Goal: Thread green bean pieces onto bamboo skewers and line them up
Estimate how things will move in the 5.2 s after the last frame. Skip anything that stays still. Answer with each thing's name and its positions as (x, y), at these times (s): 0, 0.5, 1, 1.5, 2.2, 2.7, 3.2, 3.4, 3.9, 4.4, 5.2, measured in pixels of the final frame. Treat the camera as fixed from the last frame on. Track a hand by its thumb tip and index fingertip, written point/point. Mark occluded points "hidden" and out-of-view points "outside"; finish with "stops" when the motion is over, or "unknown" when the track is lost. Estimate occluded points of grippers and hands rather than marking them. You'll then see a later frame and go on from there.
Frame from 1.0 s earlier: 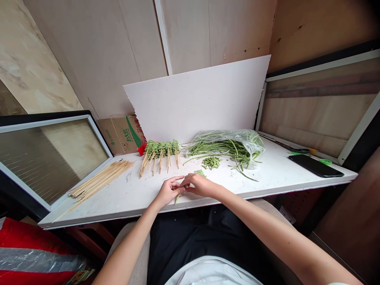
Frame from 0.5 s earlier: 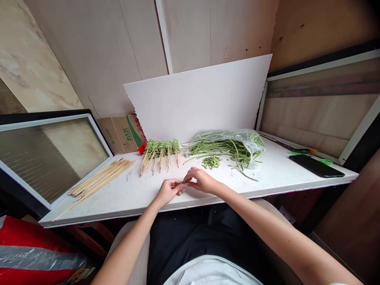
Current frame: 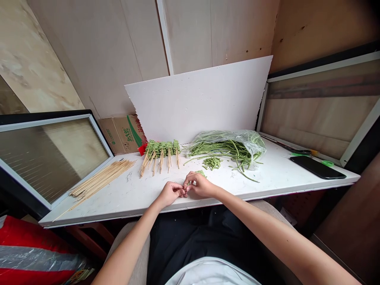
bamboo skewer: hidden hidden hidden hidden hidden hidden (85, 184) (106, 171) (144, 169) (172, 171) (171, 175)
green bean piece: (181, 189) (178, 187) (182, 186) (185, 181) (177, 186) (178, 186) (177, 187) (179, 184) (187, 174) (198, 166) (195, 168)
green bean piece: (187, 187) (199, 173) (199, 174) hidden hidden hidden hidden hidden hidden hidden hidden
left hand: (188, 191)/(186, 195) (180, 178)/(180, 185) (183, 181)/(182, 183) (181, 179)/(182, 181) (80, 201)/(80, 195) (67, 216)/(71, 208) (75, 199)/(76, 191) (97, 187)/(102, 178) (144, 178)/(148, 179) (158, 182)/(163, 181) (162, 180)/(160, 186)
right hand: (187, 188)/(184, 190) (198, 174)/(199, 174) (196, 178)/(198, 177) (185, 181)/(185, 183) (180, 188)/(178, 187) (180, 188)/(178, 188) (181, 188)/(178, 188) (181, 186)/(180, 186) (187, 173)/(187, 175) (199, 165)/(197, 164) (196, 166)/(196, 167)

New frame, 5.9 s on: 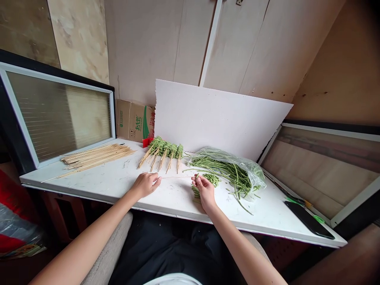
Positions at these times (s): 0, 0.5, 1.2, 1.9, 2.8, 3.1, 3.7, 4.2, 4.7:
left hand: (160, 178)/(155, 183) (161, 178)/(155, 183) (161, 178)/(155, 183) (159, 178)/(156, 183) (151, 179)/(158, 181) (152, 179)/(158, 181) (159, 173)/(158, 175) (151, 176)/(157, 177) (151, 177)/(156, 179)

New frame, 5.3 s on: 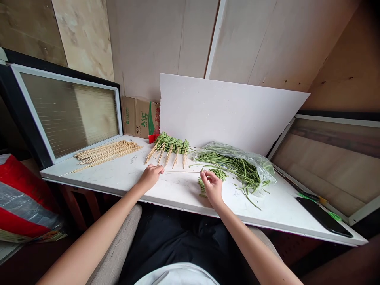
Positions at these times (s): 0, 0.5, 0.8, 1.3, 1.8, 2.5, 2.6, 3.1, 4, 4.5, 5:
bamboo skewer: (177, 173) (185, 166) (185, 166) (185, 165) (189, 163) (185, 166) (187, 167) (190, 171) (193, 179) (190, 182) (191, 183)
green bean piece: (201, 172) (212, 165) (212, 164) (214, 164) (220, 160) (213, 163) (210, 165) (204, 168) (201, 172) (196, 178) (198, 178)
left hand: (157, 173)/(162, 175) (166, 166)/(168, 168) (160, 167)/(167, 169) (157, 167)/(164, 170) (168, 162)/(169, 164) (158, 169)/(168, 170) (160, 170)/(169, 172) (167, 177)/(175, 180) (190, 183)/(184, 192) (190, 184)/(188, 184) (190, 184)/(188, 189)
right hand: (203, 173)/(201, 175) (213, 165)/(210, 167) (213, 165)/(210, 166) (214, 166)/(212, 167) (220, 161)/(218, 163) (213, 166)/(211, 167) (212, 167)/(209, 169) (206, 171)/(204, 172) (202, 174)/(202, 176) (197, 179)/(197, 181) (198, 182)/(198, 181)

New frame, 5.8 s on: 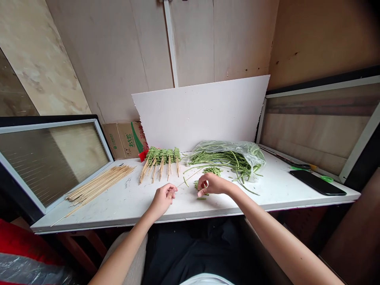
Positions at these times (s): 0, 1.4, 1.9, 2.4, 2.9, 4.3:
green bean piece: (202, 196) (199, 172) (200, 172) (199, 174) (198, 173) (184, 181)
left hand: (177, 188)/(177, 193) (170, 188)/(172, 189) (169, 188)/(171, 190) (166, 191)/(169, 193) (166, 190)/(169, 192) (170, 190)/(174, 191)
right hand: (198, 197)/(199, 191) (202, 172)/(199, 175) (201, 172)/(199, 174) (200, 177)/(199, 178) (200, 173)/(199, 177) (189, 188)/(189, 183)

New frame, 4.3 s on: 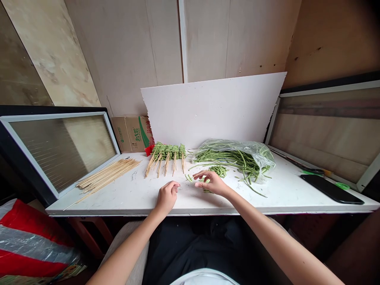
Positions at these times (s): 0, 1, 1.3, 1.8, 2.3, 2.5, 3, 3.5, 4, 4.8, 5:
green bean piece: hidden (211, 186) (212, 176) (209, 170) stops
right hand: (195, 185)/(195, 180) (209, 192)/(208, 189) (211, 183)/(210, 182) (211, 172)/(210, 173) (212, 170)/(210, 175) (212, 170)/(210, 174) (212, 170)/(209, 174) stops

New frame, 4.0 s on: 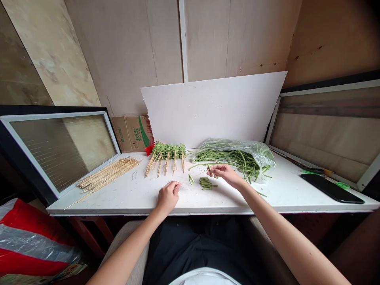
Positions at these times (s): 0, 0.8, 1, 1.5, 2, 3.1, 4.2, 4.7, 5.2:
green bean piece: (210, 169) (209, 169) (209, 169) (210, 168) (209, 169) (209, 169) (204, 170) (195, 176) (191, 176)
right hand: (211, 170)/(209, 173) (210, 170)/(208, 172) (211, 170)/(208, 172) (211, 170)/(209, 171) (210, 172)/(208, 173) (210, 170)/(208, 173) (206, 169)/(205, 174) (196, 176)/(196, 179) (200, 178)/(199, 177)

